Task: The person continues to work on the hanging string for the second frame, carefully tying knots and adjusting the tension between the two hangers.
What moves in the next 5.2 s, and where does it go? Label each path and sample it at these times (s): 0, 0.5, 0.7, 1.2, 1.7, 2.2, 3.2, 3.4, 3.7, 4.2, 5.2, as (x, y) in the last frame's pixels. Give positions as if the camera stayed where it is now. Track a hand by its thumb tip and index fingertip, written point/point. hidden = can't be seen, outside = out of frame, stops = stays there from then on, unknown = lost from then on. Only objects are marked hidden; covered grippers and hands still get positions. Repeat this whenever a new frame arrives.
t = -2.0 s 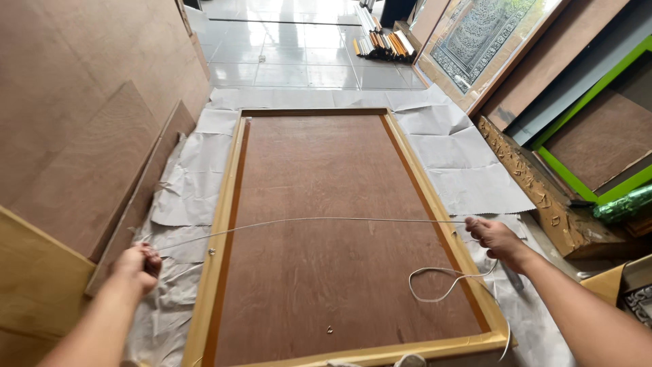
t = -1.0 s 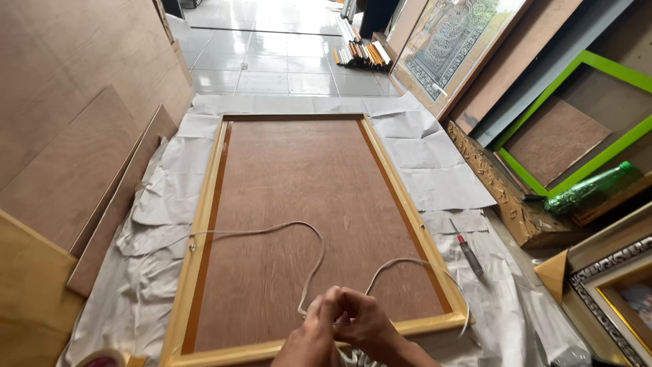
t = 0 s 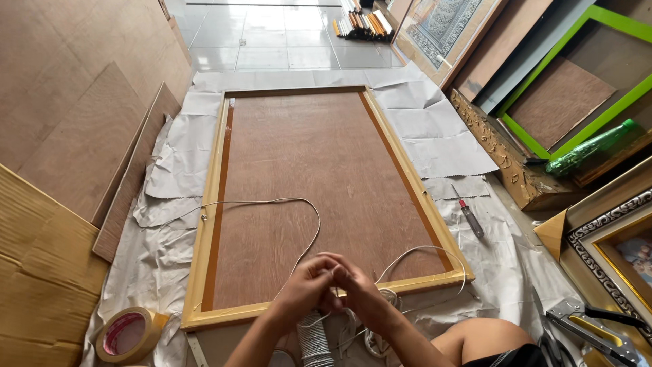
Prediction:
white hanging string: (317, 224) (273, 231) (306, 242) (263, 262) (262, 259) (252, 275) (316, 239) (247, 277) (250, 276) (245, 279) (239, 278)
left hand: (338, 271)/(341, 277) (139, 228)/(133, 229) (234, 231)/(229, 237) (337, 276)/(314, 290) (187, 215)/(188, 251) (346, 258)/(345, 235) (282, 248)/(270, 256) (328, 258)/(333, 245) (330, 279)/(321, 281) (319, 281)/(317, 287) (177, 349)/(181, 351)
right hand: (337, 271)/(314, 258) (391, 242)/(400, 255) (394, 233)/(390, 236) (328, 281)/(336, 289) (337, 276)/(334, 282) (337, 263)/(341, 273) (364, 238)/(358, 249) (331, 282)/(328, 287) (323, 289)/(324, 298) (321, 281)/(320, 286) (200, 342)/(210, 337)

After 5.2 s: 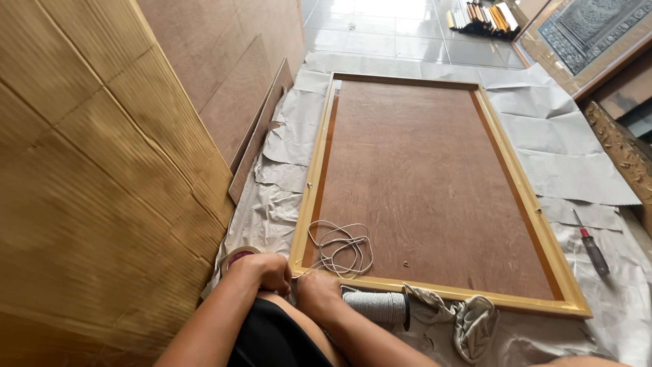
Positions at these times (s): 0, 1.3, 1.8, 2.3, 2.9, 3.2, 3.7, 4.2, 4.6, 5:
white hanging string: (341, 248) (342, 246) (351, 242) (361, 244) (362, 246) (357, 247) (357, 248) (353, 247) (359, 251) (409, 233)
flat metal cutter blade: hidden (489, 254) (440, 262) (443, 247) (446, 239) (435, 254) (436, 256) (441, 312) (434, 303) (434, 303)
left hand: (284, 293)/(286, 296) (403, 248)/(401, 248) (412, 249)/(408, 252) (423, 258)/(422, 258) (430, 262)/(419, 267) (418, 269)/(407, 273) (406, 291)/(401, 291) (412, 266)/(407, 267) (426, 270)/(422, 279) (382, 232)/(378, 239)
right hand: (299, 294)/(305, 292) (476, 263)/(482, 256) (429, 284)/(432, 285) (431, 267)/(431, 273) (437, 257)/(438, 265) (432, 268)/(435, 273) (429, 269)/(426, 274) (433, 288)/(431, 286) (434, 261)/(429, 263) (518, 234)/(513, 232)

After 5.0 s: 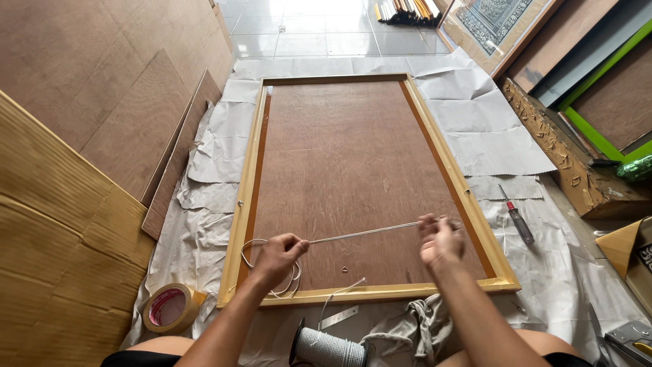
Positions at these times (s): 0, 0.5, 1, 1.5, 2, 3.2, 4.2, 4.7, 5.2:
white hanging string: (341, 236) (379, 180) (365, 213) (339, 223) (333, 223) (333, 222) (336, 220) (334, 218) (319, 218)
left hand: (309, 242)/(307, 249) (292, 176)/(293, 181) (232, 213)/(236, 212) (246, 217)/(245, 206) (244, 210)/(245, 212) (234, 210)/(238, 194) (241, 208)/(244, 205) (238, 207)/(245, 204) (241, 190)/(242, 187)
right hand: (446, 218)/(441, 218) (562, 155)/(561, 155) (327, 229)/(327, 232) (256, 210)/(252, 212) (249, 211)/(251, 209) (243, 210)/(245, 210) (244, 210)/(245, 207) (242, 208)/(247, 198) (250, 209)/(254, 196)

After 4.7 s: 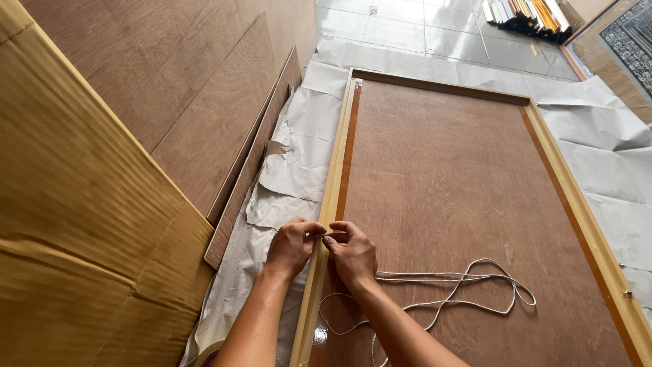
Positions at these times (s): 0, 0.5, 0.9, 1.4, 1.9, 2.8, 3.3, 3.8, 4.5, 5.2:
white hanging string: (448, 288) (436, 289) (430, 290) (403, 318) (421, 337) (415, 323) (415, 323) (425, 327) (421, 327) (428, 330)
left hand: (317, 233)/(326, 232) (339, 224)/(340, 221) (403, 259)/(390, 246) outside outside outside/(510, 366) outside outside outside outside
right hand: (326, 240)/(331, 225) (337, 245)/(342, 227) (373, 361)/(360, 325) (535, 365)/outside outside outside outside outside outside outside

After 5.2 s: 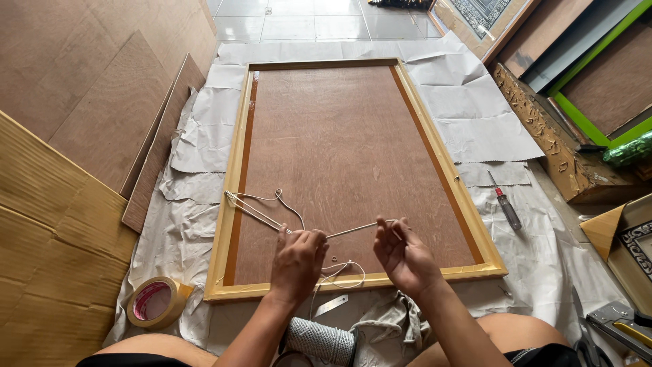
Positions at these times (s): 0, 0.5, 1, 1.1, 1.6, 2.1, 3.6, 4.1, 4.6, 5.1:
white hanging string: (290, 226) (283, 223) (296, 236) (295, 241) (346, 229) (361, 226) (348, 226) (289, 241) (301, 231) (285, 225)
left hand: (327, 246)/(326, 245) (324, 242)/(321, 246) (346, 257)/(341, 264) (344, 258)/(339, 254) (293, 229)/(291, 235) (286, 229)/(283, 228) (323, 248)/(314, 245) (313, 211)/(337, 211) (257, 203)/(266, 198) (278, 191)/(285, 198)
right hand: (404, 221)/(394, 223) (372, 232)/(364, 243) (375, 234)/(387, 210) (344, 246)/(331, 245) (407, 230)/(436, 203) (259, 208)/(255, 216) (428, 193)/(421, 186) (329, 202)/(335, 200) (358, 235)/(358, 241) (259, 172)/(257, 181)

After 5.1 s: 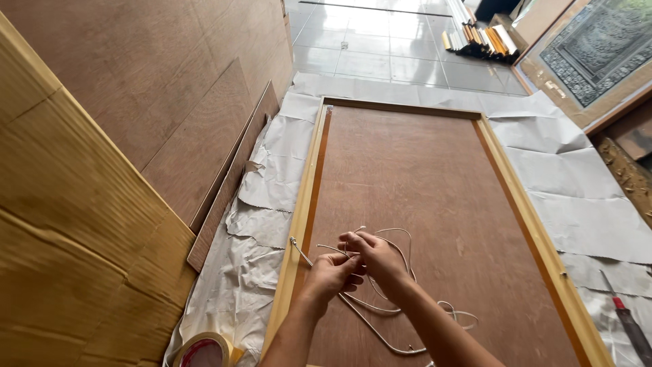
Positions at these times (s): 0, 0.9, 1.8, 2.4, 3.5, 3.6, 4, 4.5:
white hanging string: (367, 301) (350, 293) (352, 295) (355, 300) (353, 300) (352, 300) (354, 300) (356, 293)
left hand: (361, 256)/(367, 265) (309, 228)/(307, 233) (292, 256)/(297, 252) (300, 254)/(301, 255) (299, 249)/(300, 253) (296, 249)/(298, 251) stops
right hand: (350, 235)/(340, 241) (308, 234)/(304, 229) (299, 231)/(302, 233) (301, 237)/(304, 234) (298, 239)/(306, 243) (298, 239)/(306, 243) (299, 240)/(304, 244) (291, 236)/(290, 243)

